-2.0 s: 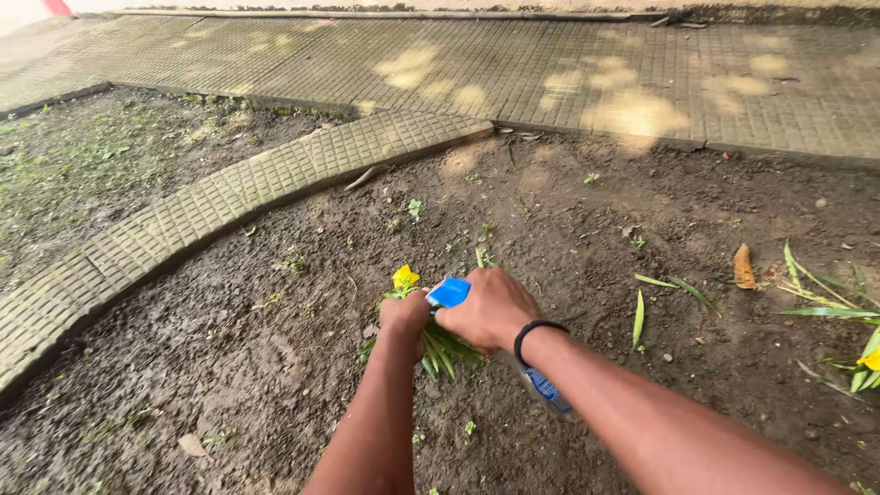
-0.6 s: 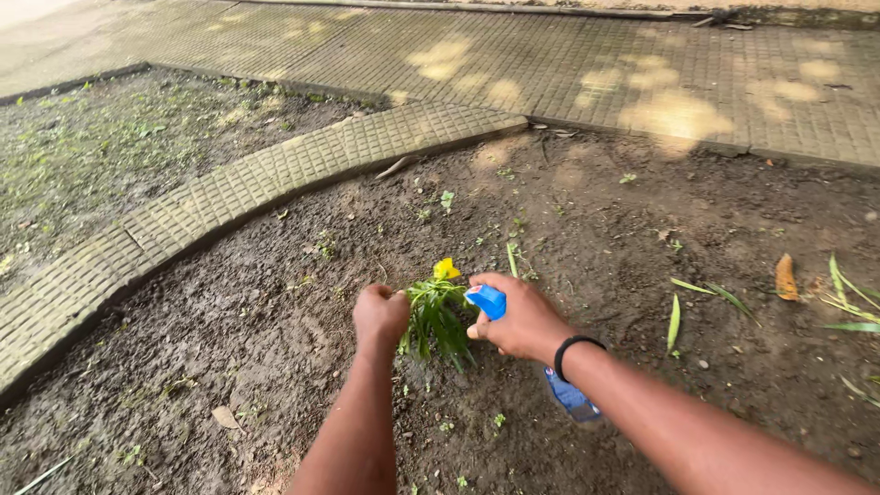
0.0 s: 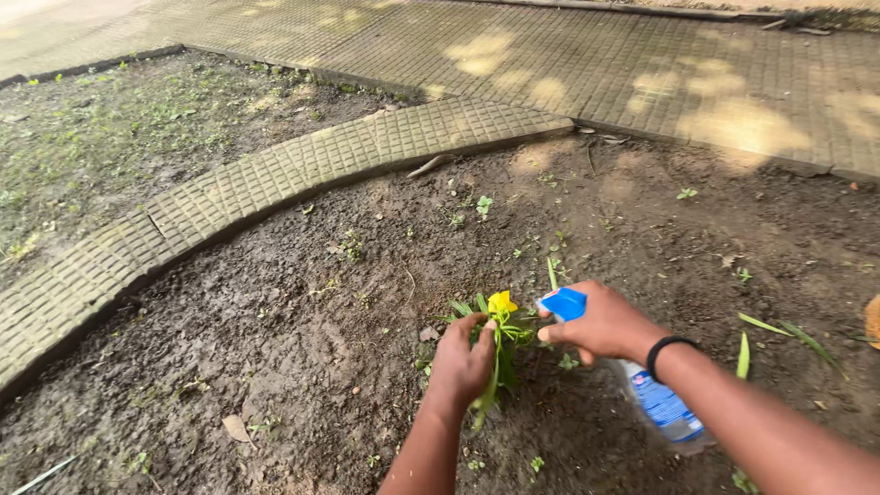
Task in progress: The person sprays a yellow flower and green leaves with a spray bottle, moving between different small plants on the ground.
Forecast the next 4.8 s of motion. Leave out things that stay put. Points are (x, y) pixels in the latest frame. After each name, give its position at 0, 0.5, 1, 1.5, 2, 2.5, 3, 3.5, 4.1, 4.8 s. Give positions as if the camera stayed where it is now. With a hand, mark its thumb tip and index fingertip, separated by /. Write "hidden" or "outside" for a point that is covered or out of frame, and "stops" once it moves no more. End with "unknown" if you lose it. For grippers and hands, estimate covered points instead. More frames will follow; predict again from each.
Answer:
clear spray bottle with blue nozzle: (633, 377) (593, 389) (590, 389) (597, 394) (594, 385) (602, 385) (604, 384) (612, 383) (624, 385) (614, 387)
bushy plant with yellow flower: (495, 341) (471, 325) (481, 331) (478, 335) (487, 339) (484, 341) (488, 345) (504, 344) (491, 339) (488, 342)
left hand: (488, 325)/(479, 315) (402, 292)/(429, 306) (446, 294)/(462, 318) (462, 287)/(458, 297) (496, 310)/(475, 294) (503, 315)/(480, 289) (499, 312)/(495, 299) (492, 317)/(469, 289) (465, 322)/(441, 293) (480, 302)/(478, 285)
right hand: (544, 332)/(547, 319) (517, 331)/(538, 338) (514, 340)/(527, 340) (514, 349)/(522, 329) (517, 337)/(530, 319) (536, 334)/(537, 320) (537, 334)/(545, 331) (530, 332)/(542, 326) (544, 322)/(559, 320) (534, 331)/(551, 322)

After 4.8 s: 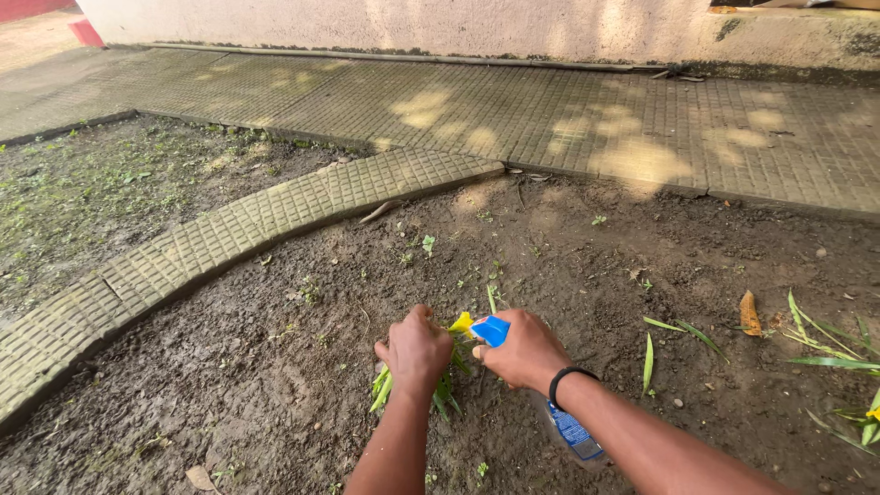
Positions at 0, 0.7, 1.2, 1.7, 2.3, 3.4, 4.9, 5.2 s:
clear spray bottle with blue nozzle: (545, 395) outside outside outside outside outside outside outside
long-leaved plant with yellow flower: (853, 368) (853, 368) (853, 368) outside outside outside outside outside
left hand: (432, 330)/(431, 317) (712, 350)/(692, 322) outside outside outside outside outside outside
right hand: (475, 351)/(490, 343) (824, 388)/(858, 403) outside outside outside outside outside outside

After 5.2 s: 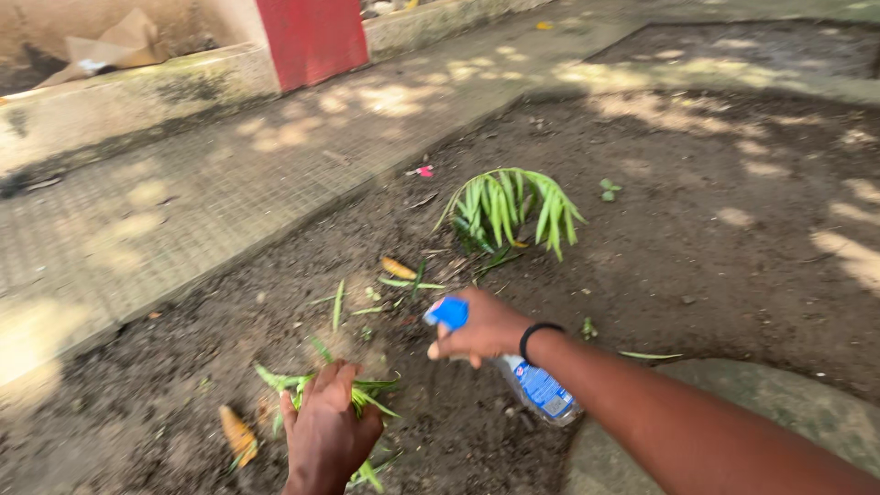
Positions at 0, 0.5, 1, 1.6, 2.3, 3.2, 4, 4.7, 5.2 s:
clear spray bottle with blue nozzle: (512, 366) (457, 407) (431, 410) (428, 445) (435, 390) (444, 395) (431, 412) (438, 441) (441, 433)
long-leaved plant with yellow flower: (337, 401) (314, 415) (306, 418) (310, 414) (376, 408) (363, 394) (370, 392) (364, 391) (360, 389)
left hand: (368, 410)/(355, 365) (287, 441)/(311, 404) (291, 459)/(315, 426) (295, 427)/(278, 398) (356, 387)/(343, 392) (352, 406)/(343, 393) (344, 407)/(347, 408) stops
right hand: (433, 352)/(451, 340) (400, 401)/(414, 385) (362, 402)/(384, 379) (348, 433)/(365, 421) (360, 412)/(377, 390) (381, 424)/(397, 409) (360, 446)/(385, 437) (375, 456)/(388, 449) (363, 450)/(387, 423)

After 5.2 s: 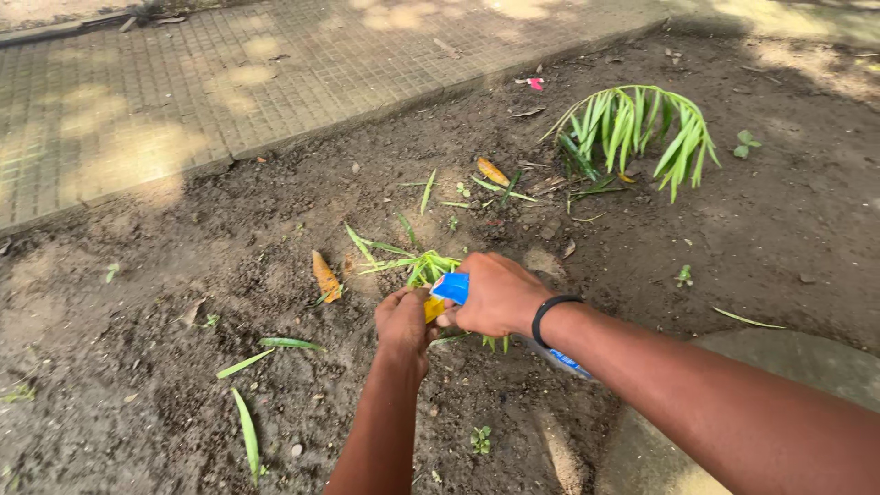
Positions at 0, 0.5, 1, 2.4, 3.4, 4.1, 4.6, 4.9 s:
clear spray bottle with blue nozzle: (520, 330) (520, 330) (522, 356) outside outside outside outside outside
long-leaved plant with yellow flower: (430, 281) (427, 282) (422, 286) (492, 266) (492, 266) (492, 266) hidden hidden
left hand: (425, 288)/(423, 288) (424, 288)/(419, 289) (414, 295)/(409, 293) outside outside outside outside outside
right hand: (442, 324)/(467, 308) (445, 323)/(467, 304) (433, 328)/(458, 306) outside outside outside outside outside

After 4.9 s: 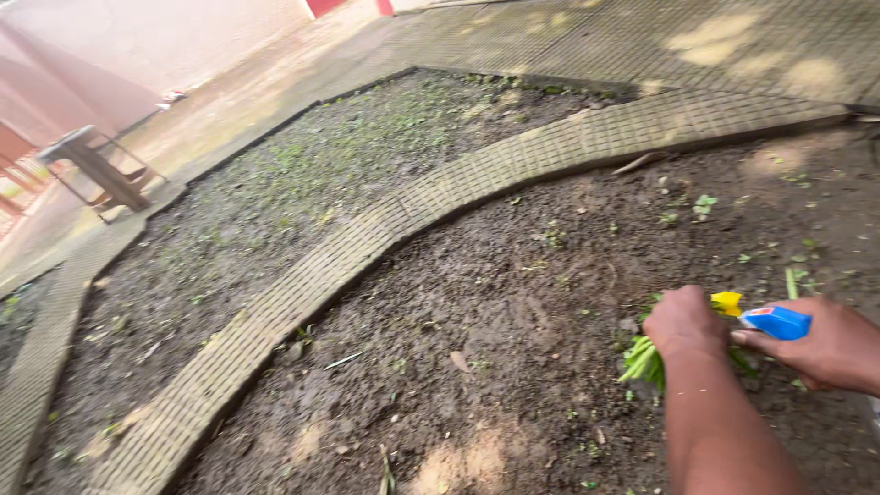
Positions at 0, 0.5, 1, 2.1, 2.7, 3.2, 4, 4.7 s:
clear spray bottle with blue nozzle: (842, 368) (814, 324) (876, 381) outside outside outside outside outside
bushy plant with yellow flower: (687, 344) (710, 348) (720, 340) (742, 350) (731, 351) (733, 359) (742, 348) (748, 356)
left hand: (714, 322)/(698, 311) (740, 325)/(721, 315) (749, 324)/(725, 308) (766, 337)/(737, 311) (752, 332)/(733, 310) (748, 328)/(737, 312) (740, 325)/(706, 298) (731, 331)/(721, 314)
right hand: (744, 340)/(779, 353) (752, 344)/(754, 328) (769, 345)/(773, 317) (787, 344)/(785, 322) (785, 340)/(782, 325) (791, 345)/(783, 331) (783, 346)/(792, 347) (777, 347)/(829, 363)

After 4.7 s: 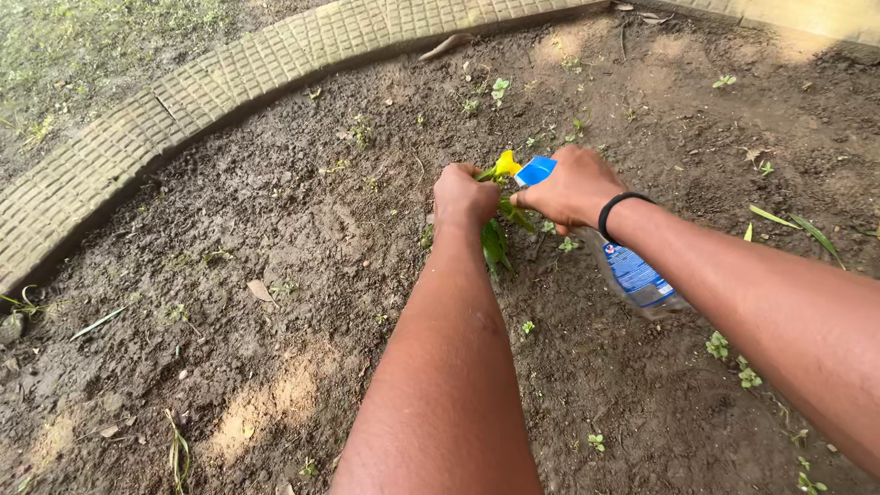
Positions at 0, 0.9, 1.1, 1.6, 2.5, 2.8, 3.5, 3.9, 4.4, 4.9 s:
clear spray bottle with blue nozzle: (605, 243) (569, 222) (571, 223) (559, 234) (582, 228) (583, 228) (594, 221) (611, 227) (610, 222) (615, 215)
bushy plant with yellow flower: (496, 212) (484, 198) (484, 200) (480, 198) (479, 195) (488, 191) (492, 193) (494, 205) (493, 200) (490, 210)
left hand: (487, 193)/(482, 180) (487, 169)/(473, 157) (490, 170)/(479, 161) (490, 164)/(482, 161) (484, 162)/(480, 157) (491, 162)/(487, 155) (494, 165)/(490, 162) (489, 186)/(490, 179) (488, 185)/(488, 173) (476, 205)/(488, 187)
right hand: (514, 199)/(548, 207) (506, 193)/(524, 201) (512, 192)/(529, 206) (498, 203)/(514, 212) (518, 199)/(543, 213) (511, 192)/(540, 209) (529, 183)/(550, 198) (530, 206)/(565, 214) (529, 200)/(560, 207) (547, 212)/(586, 211)

